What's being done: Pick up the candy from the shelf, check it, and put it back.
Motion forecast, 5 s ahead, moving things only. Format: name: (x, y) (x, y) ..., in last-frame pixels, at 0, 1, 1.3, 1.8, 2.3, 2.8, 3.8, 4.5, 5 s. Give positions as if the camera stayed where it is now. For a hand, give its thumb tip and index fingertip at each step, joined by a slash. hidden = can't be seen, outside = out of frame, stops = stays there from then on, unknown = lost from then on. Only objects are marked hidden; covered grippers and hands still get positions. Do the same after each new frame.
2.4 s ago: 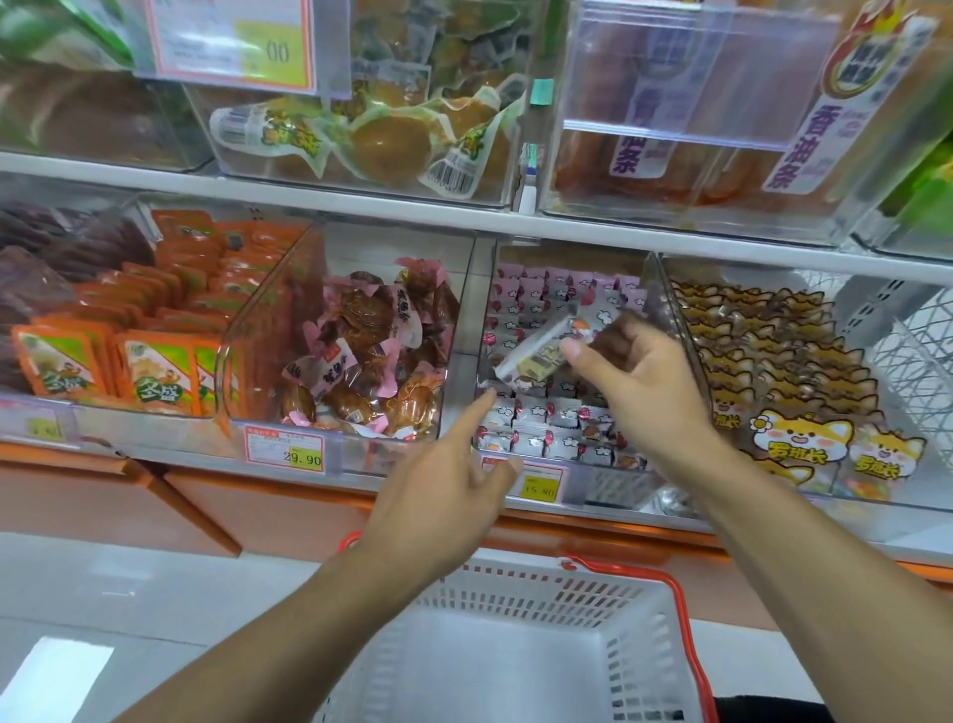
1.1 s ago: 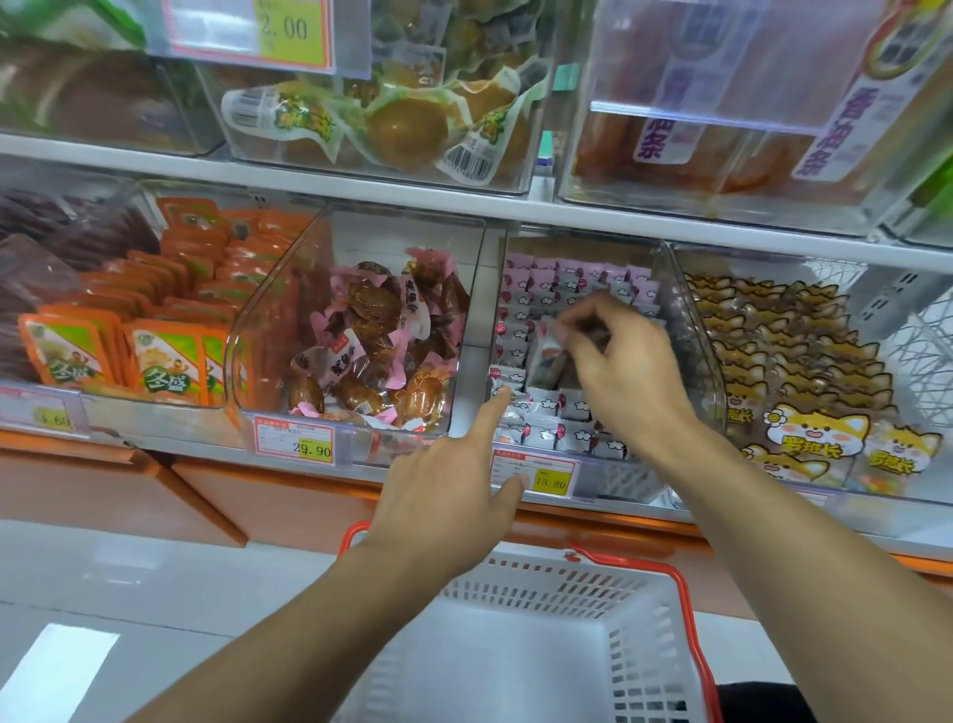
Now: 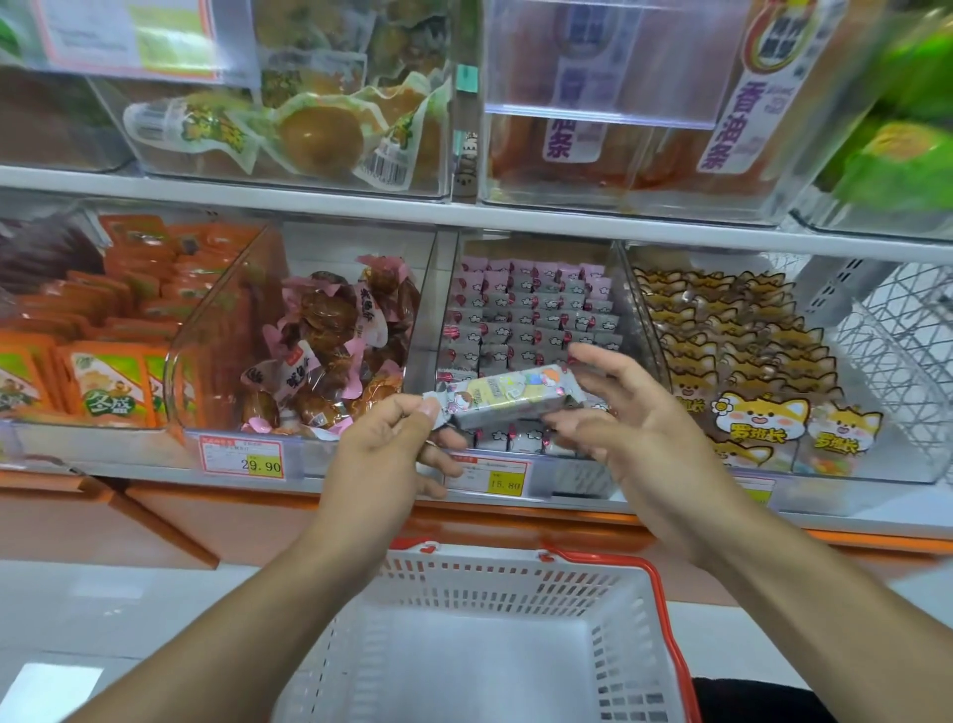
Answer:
small white wrapped candy bar: (509, 397) (515, 398) (522, 423) (550, 328) (511, 358) (495, 372) hidden hidden hidden
small white wrapped candy bar: hidden hidden hidden hidden hidden hidden (502, 379) (507, 405) (522, 399)
left hand: (429, 399)/(447, 421) (450, 402)/(464, 418) (455, 433)/(480, 451) (489, 453)/(494, 441) (499, 467)/(501, 433) (497, 472)/(500, 433) (427, 399)/(442, 395) (416, 406)/(440, 413) (456, 406)/(460, 399)
right hand: (559, 421)/(565, 350) (589, 379)/(583, 391) (561, 453)/(541, 385) (550, 338)/(587, 305) (510, 372)/(521, 328) (536, 365)/(523, 347) (566, 375)/(557, 373) (536, 433)/(538, 377) (575, 374)/(546, 379)

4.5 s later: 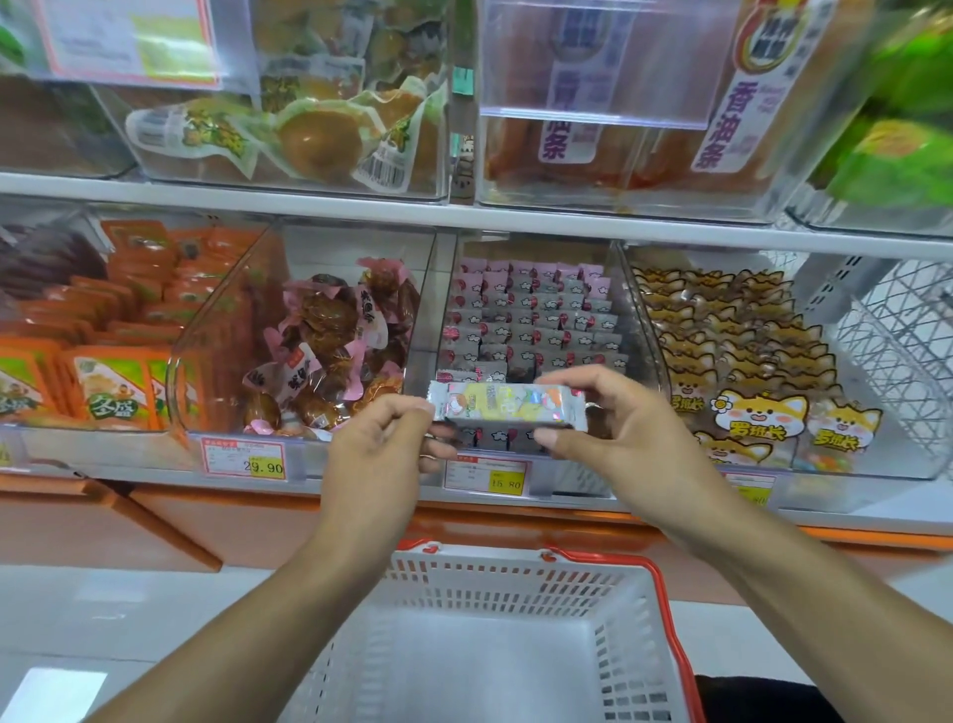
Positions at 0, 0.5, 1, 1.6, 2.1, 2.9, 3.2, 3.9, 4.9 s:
small white wrapped candy bar: (506, 404) (521, 398) (508, 400) (554, 360) (540, 358) (523, 375) hidden hidden hidden
small white wrapped candy bar: hidden hidden hidden hidden hidden (556, 378) (572, 335) (520, 390) (521, 390)
left hand: (417, 407)/(440, 413) (456, 406)/(459, 399) (429, 421)/(437, 426) (465, 433)/(478, 436) (513, 488)/(524, 423) (518, 498)/(527, 433) (507, 451)/(507, 408) (447, 401)/(461, 413) (444, 415)/(459, 421)
right hand: (536, 432)/(537, 376) (574, 373)/(545, 378) (569, 378)/(584, 395) (581, 345)/(586, 332) (517, 370)/(543, 333) (558, 360)/(554, 364) (623, 289)/(622, 294) (588, 371)/(577, 372) (580, 363)/(555, 378)

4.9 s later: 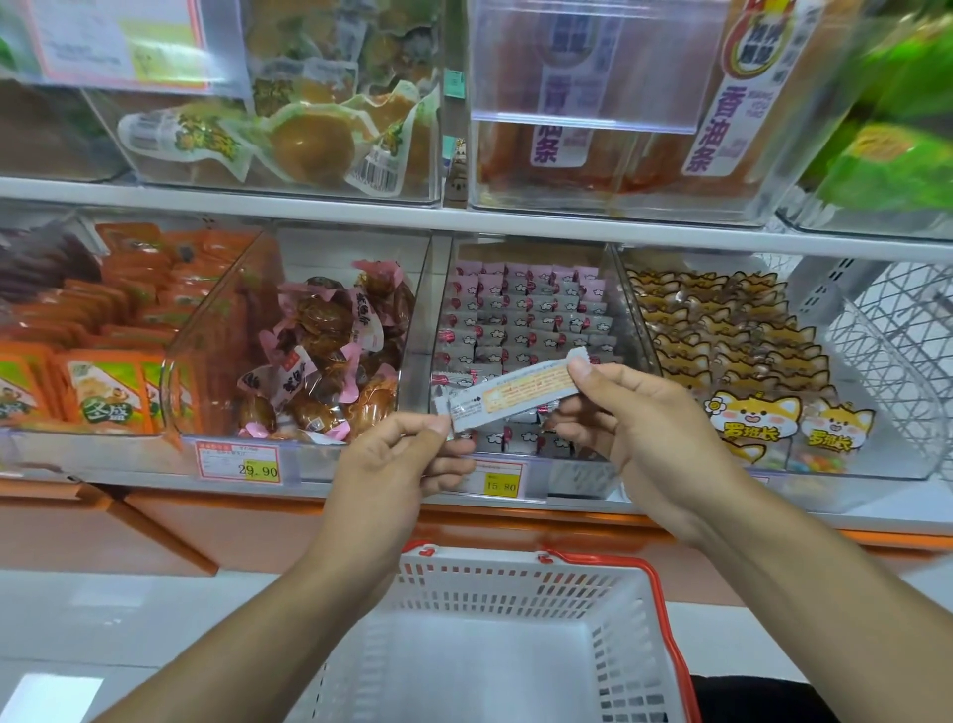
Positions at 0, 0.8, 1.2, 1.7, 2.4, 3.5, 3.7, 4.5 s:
small white wrapped candy bar: (515, 392) (534, 391) (566, 350) (551, 383) hidden hidden hidden hidden
small white wrapped candy bar: hidden hidden hidden hidden (541, 380) (519, 397) (517, 389) (509, 402)
left hand: (438, 418)/(454, 424) (449, 426)/(467, 444) (527, 481)/(528, 421) (532, 497)/(534, 423) (486, 416)/(482, 399) (449, 390)/(459, 373) (460, 398)/(472, 404) (427, 400)/(476, 426)
right hand: (573, 365)/(549, 380) (551, 398)/(553, 363) (542, 355)/(575, 328) (594, 388)/(583, 381) (597, 352)/(587, 356) (574, 378)/(555, 357) (576, 350)/(545, 352) (547, 388)/(549, 357)

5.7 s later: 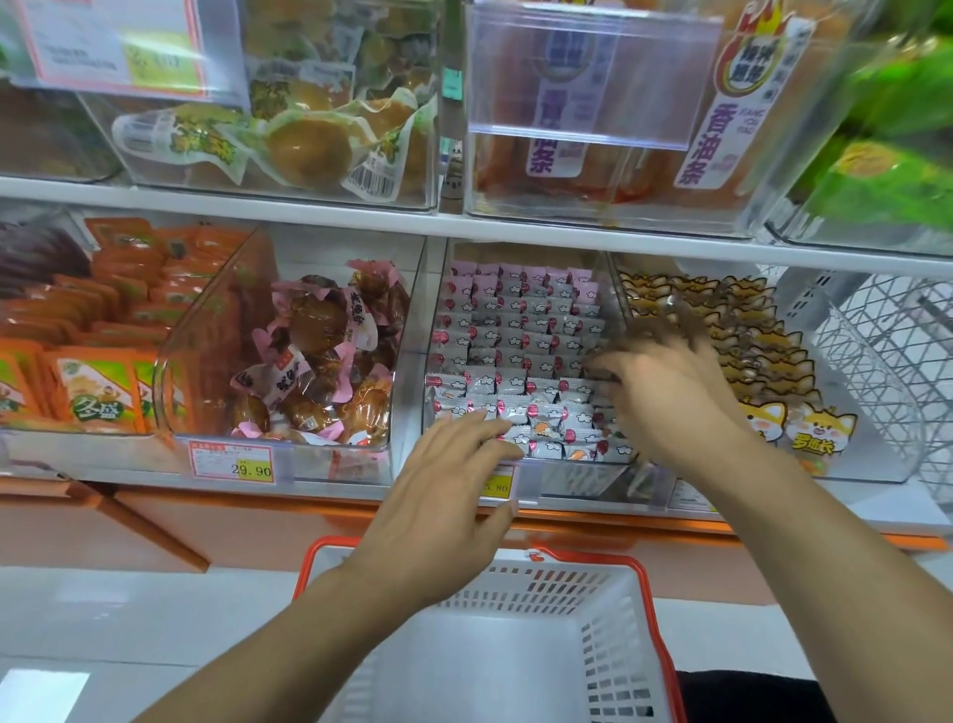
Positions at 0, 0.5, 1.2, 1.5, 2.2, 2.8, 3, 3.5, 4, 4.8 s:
small white wrapped candy bar: hidden hidden (520, 397) (514, 403) (516, 415) (509, 397) (510, 402) (603, 361) (611, 391) hidden
left hand: (527, 501)/(533, 445) (528, 491)/(533, 443) (452, 397)/(453, 396) (440, 404)/(457, 407) (441, 404)/(439, 409) (430, 412)/(441, 405) (434, 418)/(448, 410) (485, 437)/(479, 419) (527, 502)/(532, 444) (511, 489)/(523, 457)
right hand: (613, 382)/(582, 356) (634, 385)/(609, 358) (584, 380)/(571, 388) (576, 389)/(571, 395) (522, 428)/(536, 384) (575, 383)/(548, 387) (542, 423)/(553, 355) (594, 363)/(618, 339) (600, 395)/(605, 374) (651, 329)/(636, 313)

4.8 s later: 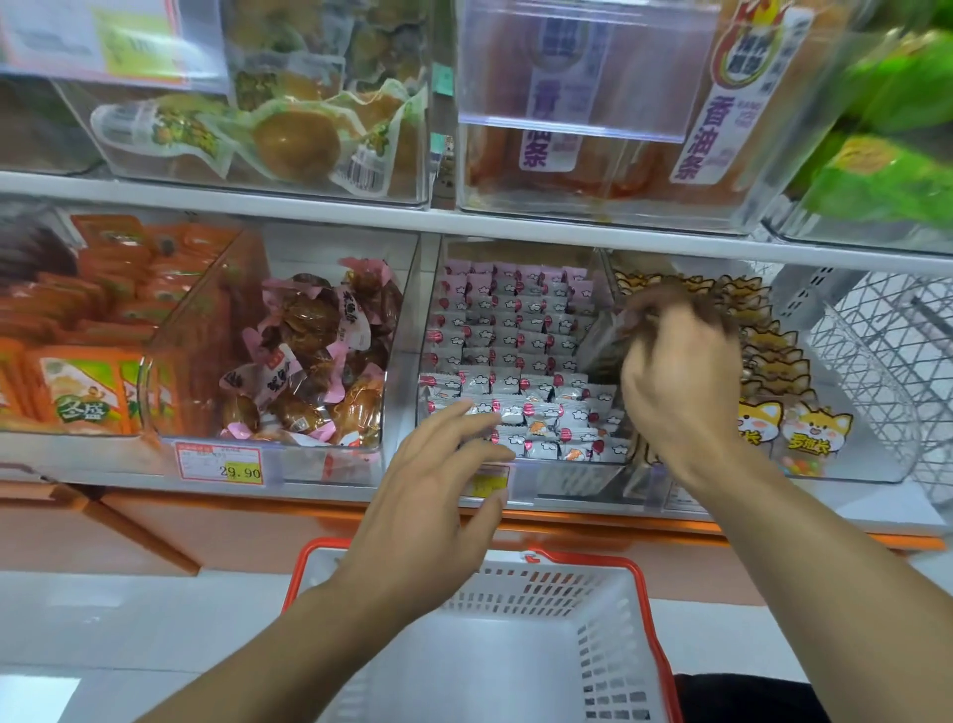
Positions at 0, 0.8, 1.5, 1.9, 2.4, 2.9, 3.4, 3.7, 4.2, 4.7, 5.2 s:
small white wrapped candy bar: (603, 343) (518, 394) (503, 410) (510, 400) (505, 411) (593, 353) hidden hidden hidden hidden hidden
small white wrapped candy bar: hidden hidden hidden hidden hidden hidden hidden hidden (564, 346) (533, 403) (512, 407)
left hand: (505, 491)/(517, 457) (448, 408)/(447, 415) (430, 410)/(431, 413) (433, 398)/(442, 421) (428, 402)/(447, 413) (471, 428)/(478, 431) (520, 500)/(529, 440) (518, 506)/(530, 446) (514, 502)/(526, 461) (471, 420)/(474, 398) (451, 412)/(452, 401)
right hand: (646, 328)/(631, 311) (584, 373)/(577, 371) (539, 408)/(544, 370) (573, 374)/(545, 383) (551, 400)/(553, 356) (595, 352)/(621, 334) (612, 379)/(597, 359) (609, 361)/(584, 345) (593, 345)/(576, 330) (590, 369)/(579, 367) (569, 394)/(566, 395)

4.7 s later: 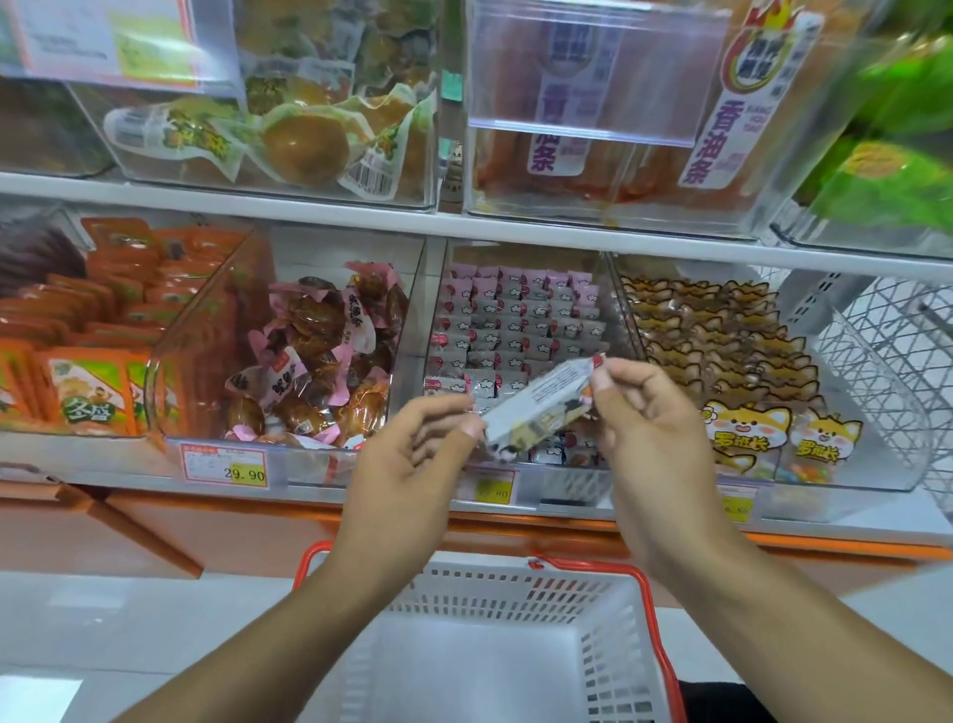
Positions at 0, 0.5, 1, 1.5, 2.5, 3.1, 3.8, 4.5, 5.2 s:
small white wrapped candy bar: (539, 407) (518, 411) (508, 411) (514, 412) (502, 407) (601, 338) hidden hidden hidden
small white wrapped candy bar: hidden hidden hidden hidden hidden hidden hidden (560, 331) (501, 395)
left hand: (476, 424)/(480, 401) (456, 416)/(457, 404) (435, 416)/(430, 418) (448, 428)/(455, 402) (427, 417)/(446, 417) (476, 444)/(482, 442) (520, 508)/(524, 436) (505, 492)/(516, 455) (432, 404)/(439, 414)
right hand: (597, 374)/(585, 371) (575, 399)/(572, 399) (536, 404)/(548, 372) (556, 392)/(547, 390) (556, 396)/(548, 361) (607, 341)/(628, 318) (574, 370)/(562, 358) (602, 316)/(590, 312) (568, 380)/(565, 389)

